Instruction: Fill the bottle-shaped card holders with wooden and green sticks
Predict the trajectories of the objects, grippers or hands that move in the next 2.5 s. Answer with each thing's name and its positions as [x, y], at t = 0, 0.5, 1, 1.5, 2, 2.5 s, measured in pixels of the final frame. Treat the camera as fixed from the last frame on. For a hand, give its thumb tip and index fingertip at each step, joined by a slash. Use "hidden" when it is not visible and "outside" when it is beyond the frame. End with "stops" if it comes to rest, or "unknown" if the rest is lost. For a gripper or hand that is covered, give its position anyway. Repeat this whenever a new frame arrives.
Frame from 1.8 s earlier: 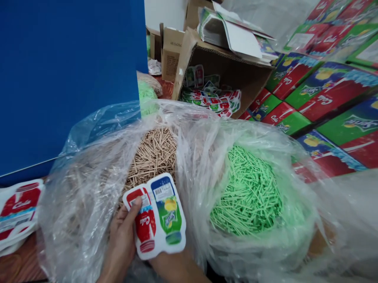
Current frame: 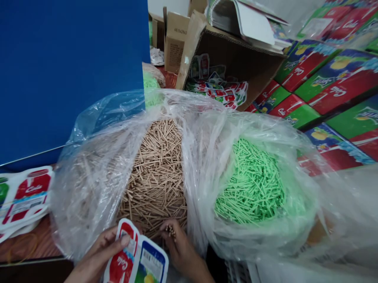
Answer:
Cola and Sprite bottle-shaped card holder: [137, 260] [138, 250] [141, 220] [133, 222] [135, 227] [134, 227]
small bunch of wooden sticks: [170, 231] [183, 219] [192, 212] [180, 223] [181, 212] [178, 228]
left hand: [135, 237]/[135, 234] [139, 241]/[131, 231] [144, 220]/[129, 205] [127, 214]/[120, 203] [133, 218]/[125, 211] [134, 220]/[127, 206]
right hand: [165, 233]/[161, 233] [178, 219]/[171, 221] [187, 210]/[181, 212] [180, 218]/[175, 212] [181, 214]/[171, 213] [176, 228]/[166, 226]

